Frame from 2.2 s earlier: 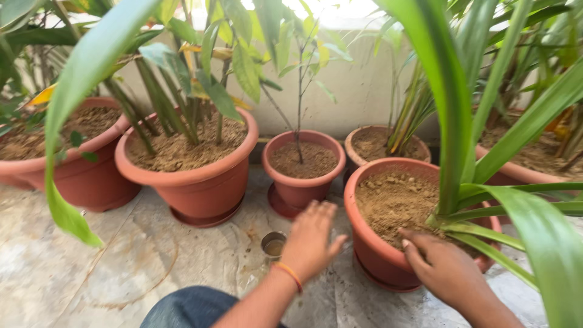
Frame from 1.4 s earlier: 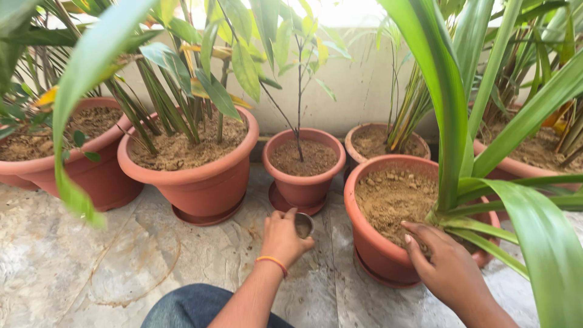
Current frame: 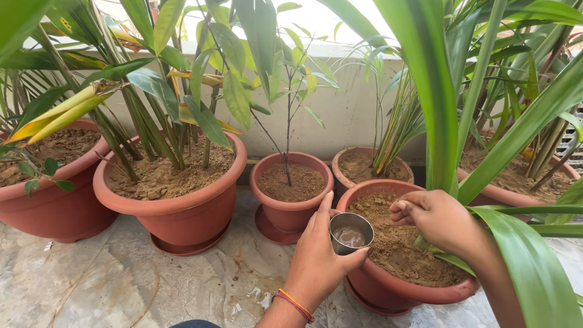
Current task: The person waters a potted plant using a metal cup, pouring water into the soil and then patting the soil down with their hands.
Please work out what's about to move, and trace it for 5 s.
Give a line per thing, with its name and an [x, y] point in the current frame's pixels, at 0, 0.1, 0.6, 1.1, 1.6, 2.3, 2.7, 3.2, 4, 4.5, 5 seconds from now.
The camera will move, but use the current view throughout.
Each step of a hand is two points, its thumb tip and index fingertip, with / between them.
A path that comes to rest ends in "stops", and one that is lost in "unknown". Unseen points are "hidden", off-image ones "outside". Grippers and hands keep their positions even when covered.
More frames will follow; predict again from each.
small metal cup: [351, 234] [353, 233] [407, 248] [442, 252] [458, 252] [472, 249] [465, 249] [458, 252] [469, 252] [376, 231] [320, 229]
left hand: [366, 252]/[325, 190] [368, 253]/[327, 191] [426, 271]/[377, 211] [376, 236]/[399, 237] [400, 240]/[416, 241] [426, 229]/[412, 227] [414, 230]/[421, 239] [412, 235]/[423, 237] [415, 215]/[417, 212] [380, 250]/[366, 215] [338, 257]/[320, 221]
right hand: [400, 203]/[394, 210] [405, 208]/[400, 210] [396, 280]/[412, 237] [429, 276]/[454, 237] [444, 272]/[466, 231] [448, 267]/[468, 234] [445, 271]/[473, 226] [439, 272]/[464, 234] [447, 267]/[468, 227] [372, 253]/[374, 228] [320, 238]/[324, 245]

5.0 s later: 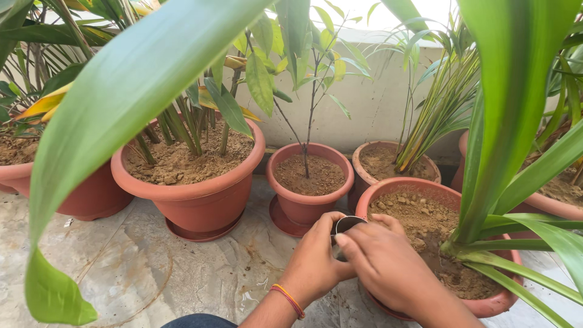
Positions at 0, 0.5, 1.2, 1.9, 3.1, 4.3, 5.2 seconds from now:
small metal cup: [347, 232] [336, 239] [325, 265] [325, 273] hidden [326, 274] [326, 274]
left hand: [362, 261]/[343, 221] [349, 256]/[324, 220] [332, 285]/[314, 249] [327, 297]/[314, 258] [350, 233]/[345, 214] [373, 236]/[374, 212] [397, 232]/[398, 226]
right hand: [344, 240]/[347, 246] [398, 191]/[392, 195] [437, 255]/[419, 236] [419, 241]/[405, 218] [421, 237]/[412, 228] [406, 239]/[397, 228] [425, 274]/[430, 258]

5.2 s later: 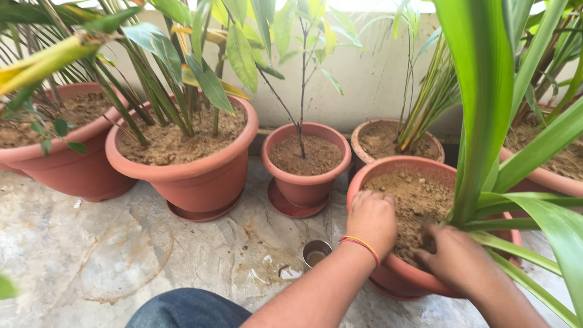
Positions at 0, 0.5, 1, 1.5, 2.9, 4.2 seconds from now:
left hand: [388, 209]/[390, 203] [386, 206]/[389, 202] [383, 209]/[388, 203] [384, 204]/[389, 201] [378, 204]/[389, 188] [367, 197]/[363, 172]
right hand: [416, 252]/[423, 236] [406, 248]/[403, 237] [451, 243]/[444, 223] [425, 244]/[415, 214] [412, 215]/[425, 187] [422, 223]/[411, 211]

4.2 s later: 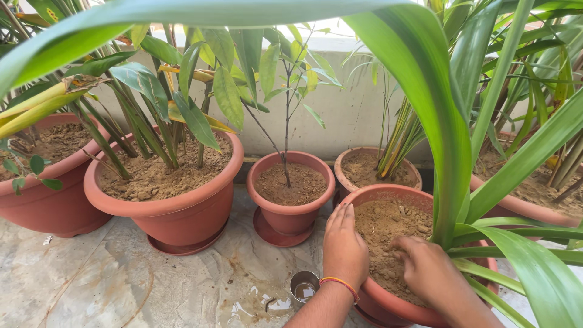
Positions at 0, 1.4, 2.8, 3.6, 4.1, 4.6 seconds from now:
small metal cup: [305, 287] [305, 287] [305, 287] [305, 287] [308, 273] [330, 282]
left hand: [351, 230]/[347, 205] [420, 286]/[400, 288] [360, 261]/[365, 232] [299, 305]/[287, 257] [316, 292]/[298, 257] [339, 307]/[320, 255]
right hand: [405, 255]/[394, 242] [457, 279]/[444, 254] [394, 270]/[373, 256] [401, 255]/[392, 244] [407, 259]/[392, 245] [356, 283]/[335, 269]

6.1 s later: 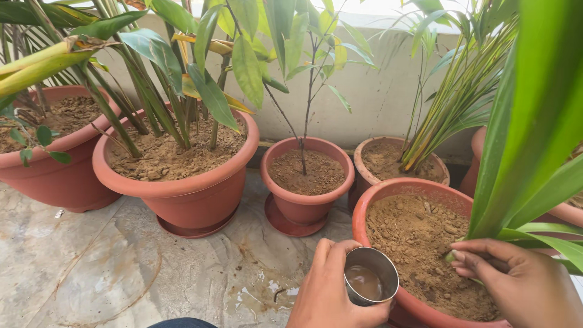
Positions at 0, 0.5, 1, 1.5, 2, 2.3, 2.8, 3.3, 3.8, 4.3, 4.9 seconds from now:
small metal cup: [369, 278] [391, 291] [396, 284] [386, 277] [362, 267] [382, 273] [458, 266] [472, 262] stops
left hand: [384, 303]/[357, 247] [405, 320]/[375, 254] [392, 308]/[382, 254] [410, 303]/[372, 242] [383, 286]/[351, 236] [410, 298]/[367, 239] [498, 293]/[435, 232] [367, 229]/[406, 244] [367, 229]/[407, 246] [368, 230]/[411, 249] [364, 229]/[404, 247]
right hand: [469, 256]/[458, 248] [431, 297]/[408, 285] [377, 302]/[385, 306] [452, 234]/[432, 242] [447, 255]/[436, 249] [457, 256]/[444, 235] [461, 306]/[457, 247] [453, 286]/[484, 232] [457, 288]/[480, 231] [456, 287]/[473, 231] [462, 289]/[480, 233]

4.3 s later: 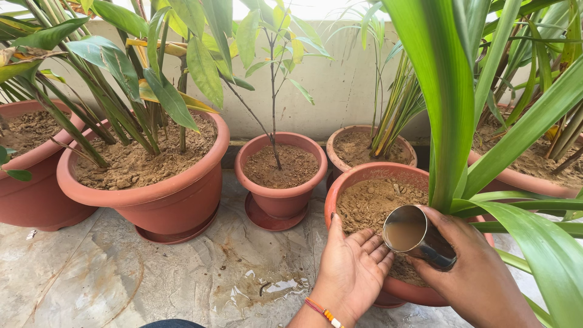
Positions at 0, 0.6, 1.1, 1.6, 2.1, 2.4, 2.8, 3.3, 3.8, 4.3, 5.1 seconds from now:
small metal cup: [415, 236] [420, 235] [422, 234] [430, 235] [424, 238] [420, 238] [421, 239] [418, 234] [413, 236] [418, 234] [419, 232]
left hand: [331, 215]/[375, 229] [328, 214]/[369, 228] [381, 227]/[384, 220] [389, 258]/[370, 251] [379, 238]/[359, 213] [384, 247]/[368, 247] [382, 248]/[364, 246] [362, 213]/[374, 202] [380, 230]/[384, 228] [384, 229]/[386, 231] [381, 226]/[382, 221]
right hand: [408, 257]/[420, 204] [415, 258]/[429, 206] [418, 263]/[437, 214] [421, 262]/[439, 214] [416, 265]/[432, 219] [413, 264]/[427, 221] [413, 264]/[429, 223] [410, 263]/[433, 212] [406, 259]/[425, 205] [414, 260]/[430, 203] [410, 261]/[436, 215]

